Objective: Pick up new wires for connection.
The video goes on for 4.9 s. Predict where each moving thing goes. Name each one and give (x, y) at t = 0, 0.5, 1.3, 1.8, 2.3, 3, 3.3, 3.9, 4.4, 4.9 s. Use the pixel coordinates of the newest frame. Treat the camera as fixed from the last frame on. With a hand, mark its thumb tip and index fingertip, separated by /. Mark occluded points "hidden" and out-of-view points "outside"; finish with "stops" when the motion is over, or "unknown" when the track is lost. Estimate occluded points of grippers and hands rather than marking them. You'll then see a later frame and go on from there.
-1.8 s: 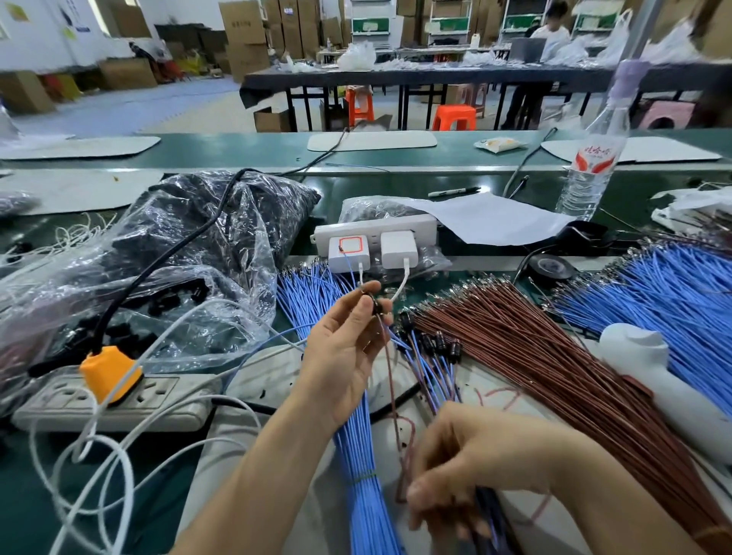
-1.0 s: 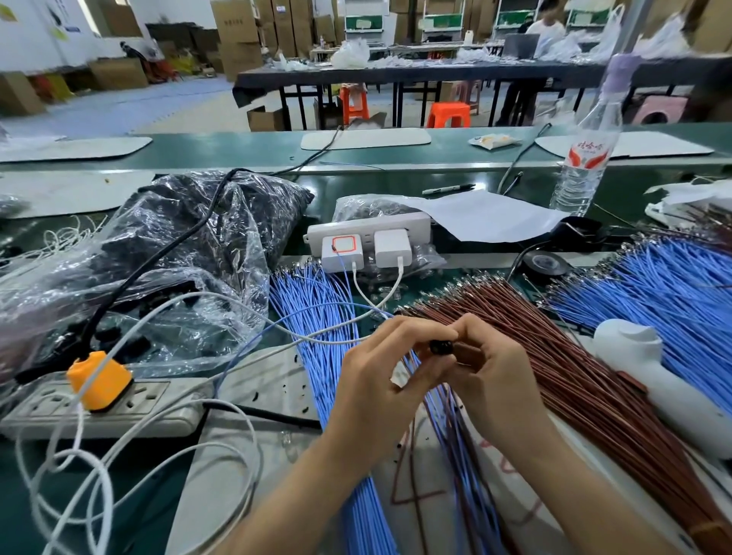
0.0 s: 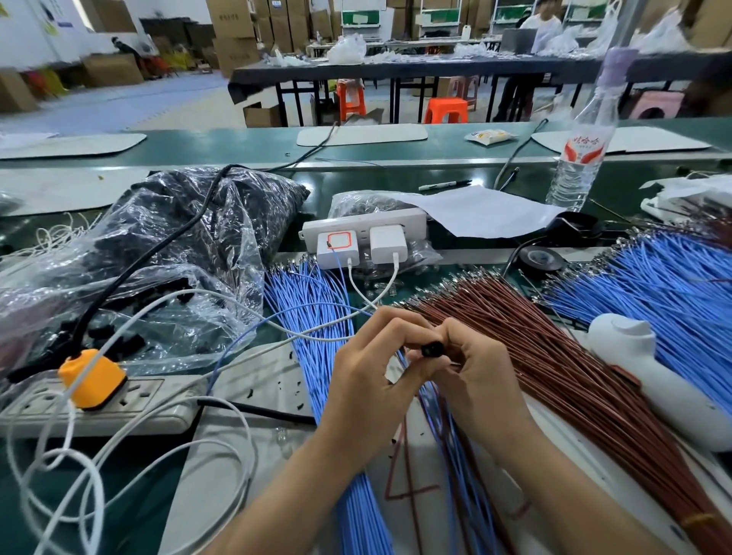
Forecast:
black socket with blue and brown wires: (432, 349) (432, 342) (426, 335) (434, 340) (432, 338) (422, 325) (420, 324) (400, 312) (404, 320) (415, 326)
left hand: (442, 349)/(431, 337) (440, 344)/(433, 329) (428, 334)/(424, 319) (434, 342)/(435, 323) (432, 336)/(435, 323) (407, 328)/(420, 303) (408, 327)/(419, 302) (404, 316)/(410, 293) (408, 330)/(413, 309) (413, 332)/(421, 302)
right hand: (408, 357)/(420, 363) (412, 347)/(406, 336) (418, 342)/(416, 334) (422, 349)/(417, 335) (430, 345)/(429, 325) (400, 281)/(399, 286) (404, 283)/(395, 283) (442, 224)/(445, 216) (425, 315)/(425, 302) (430, 318)/(427, 309)

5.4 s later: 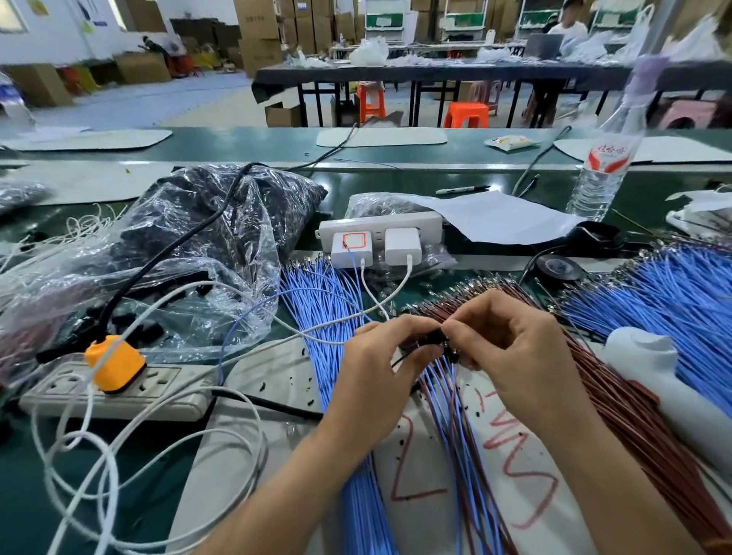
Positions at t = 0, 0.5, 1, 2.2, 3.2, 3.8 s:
left hand: (440, 348)/(444, 325) (451, 353)/(453, 334) (449, 351)/(454, 328) (428, 334)/(443, 321) (435, 346)/(441, 326) (441, 354)/(443, 339)
right hand: (439, 326)/(447, 331) (447, 330)/(452, 340) (450, 331)/(451, 339) (455, 321)/(452, 320) (461, 328)/(448, 319) (458, 340)/(442, 326)

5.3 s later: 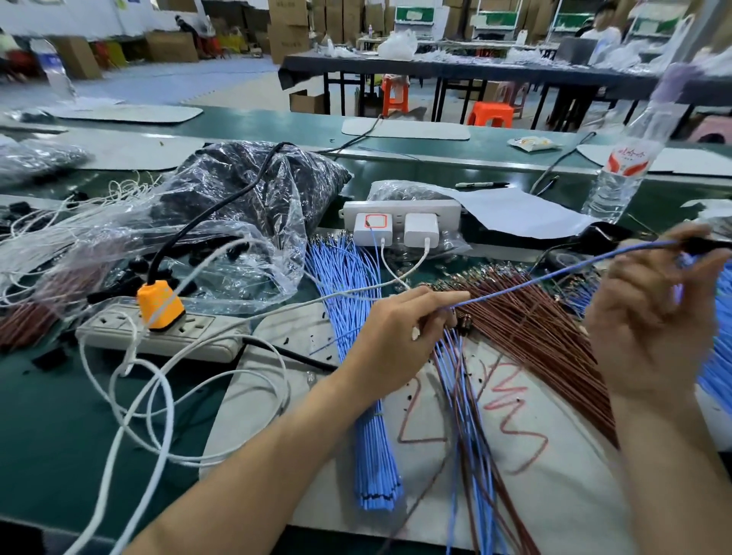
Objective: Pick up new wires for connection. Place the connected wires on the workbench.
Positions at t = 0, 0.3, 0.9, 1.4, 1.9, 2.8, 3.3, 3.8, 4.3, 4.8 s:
black socket with blue and brown wires: (693, 245) (573, 249) (465, 312) (442, 311) hidden hidden hidden hidden hidden hidden
single blue wire: hidden hidden hidden hidden hidden (462, 295) (489, 291) (495, 287) (515, 284) (505, 284)
left hand: (435, 307)/(456, 288) (569, 422)/(565, 324) (480, 399)/(459, 332) (430, 369)/(423, 314) (356, 336)/(361, 313) (372, 364)/(379, 351) (207, 278)/(215, 273) (224, 272)/(229, 277) (414, 315)/(427, 293) (422, 322)/(426, 299)

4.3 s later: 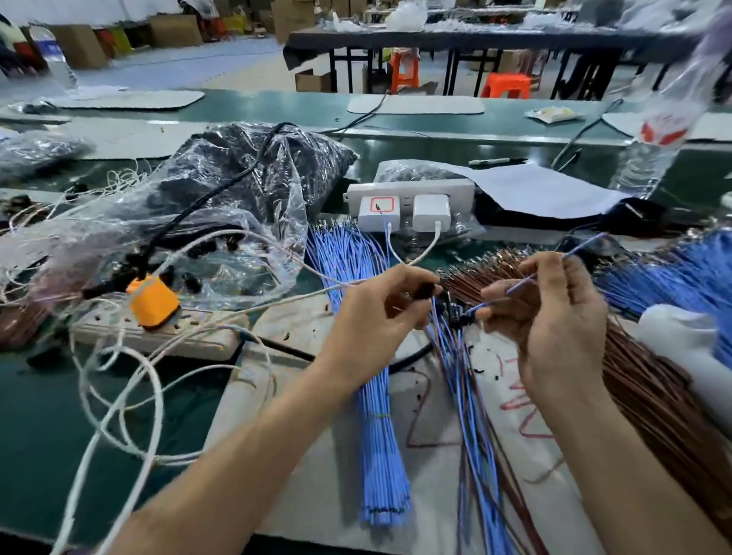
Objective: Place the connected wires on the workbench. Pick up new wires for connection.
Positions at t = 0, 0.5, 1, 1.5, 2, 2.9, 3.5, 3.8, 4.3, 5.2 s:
single blue wire: (538, 272) (526, 273) (517, 273) (511, 273) (514, 283) (525, 317) (428, 233) (458, 275) (285, 230) (306, 228)
black plastic socket: (424, 291) (427, 303) (425, 306) (426, 310) (432, 310) (437, 320) (567, 272) (549, 278) (445, 300) (448, 307)
left hand: (423, 307)/(438, 283) (432, 315)/(437, 290) (433, 320)/(435, 299) (433, 319)/(430, 303) (438, 316)/(436, 300) (446, 324)/(421, 322) (292, 239)/(310, 224) (328, 243)/(342, 244) (435, 299)/(443, 277) (434, 304)/(438, 299)
right hand: (549, 252)/(524, 269) (506, 273)/(494, 275) (490, 279)/(481, 277) (470, 285)/(458, 283) (458, 288)/(451, 286) (431, 297)/(410, 292) (564, 259)/(597, 260) (520, 264)/(557, 245) (432, 298)/(451, 280) (427, 303)/(442, 299)

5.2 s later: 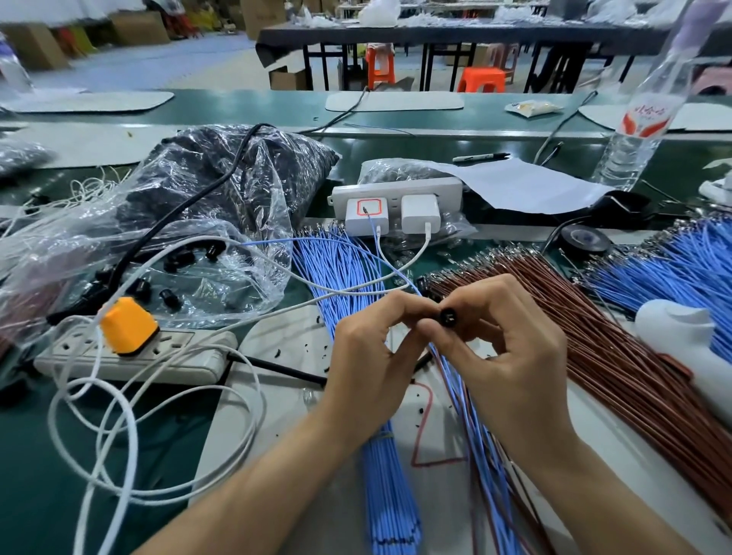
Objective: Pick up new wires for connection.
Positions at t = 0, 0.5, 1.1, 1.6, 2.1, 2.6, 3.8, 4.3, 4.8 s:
single blue wire: (292, 240) (321, 245) (366, 250) (370, 250) (338, 266) (321, 291) (317, 300) (312, 217) (378, 281)
black plastic socket: (447, 317) (450, 306) (413, 300) (421, 307) (264, 241) (409, 304) (419, 319) (428, 303) (307, 244)
single brown wire: hidden hidden hidden (454, 300) (404, 284) (533, 308) (351, 260) (322, 302) (224, 245)
left hand: (433, 314)/(435, 308) (451, 330)/(447, 292) (430, 298)/(439, 275) (437, 309)/(448, 284) (285, 237)/(295, 228) (425, 305)/(417, 281) (437, 320)/(426, 310) (437, 315)/(430, 295) (313, 245)/(314, 230)
right hand: (426, 315)/(442, 310) (423, 306)/(451, 295) (525, 309)/(528, 314) (450, 310)/(446, 305) (486, 333)/(463, 337) (523, 266)/(501, 261) (435, 309)/(419, 281) (420, 322)/(432, 261) (438, 323)/(441, 305)

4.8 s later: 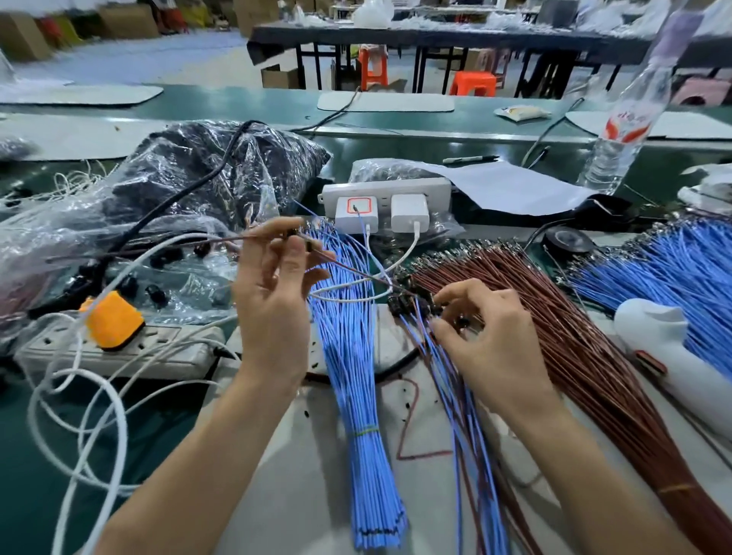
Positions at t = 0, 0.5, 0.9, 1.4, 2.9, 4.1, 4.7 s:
single blue wire: (366, 277) (368, 286) (369, 250) (366, 246) (362, 244) (371, 259) (369, 258)
black plastic socket: (295, 239) (285, 246) (407, 296) (428, 320) (418, 315) (416, 318) (424, 320)
single brown wire: (212, 239) (357, 361) (431, 419) (430, 410) (446, 423) (465, 487) hidden
left hand: (301, 240)/(302, 226) (287, 247)/(293, 231) (413, 306)/(418, 271) (429, 322)/(430, 303) (424, 320)/(418, 301) (427, 326)/(419, 305) (428, 325)/(432, 300)
right hand: (425, 320)/(427, 302) (395, 444)/(402, 467) (397, 342)/(395, 367) (413, 336)/(428, 334) (421, 321)/(414, 305) (418, 321)/(412, 317) (420, 323)/(412, 315)

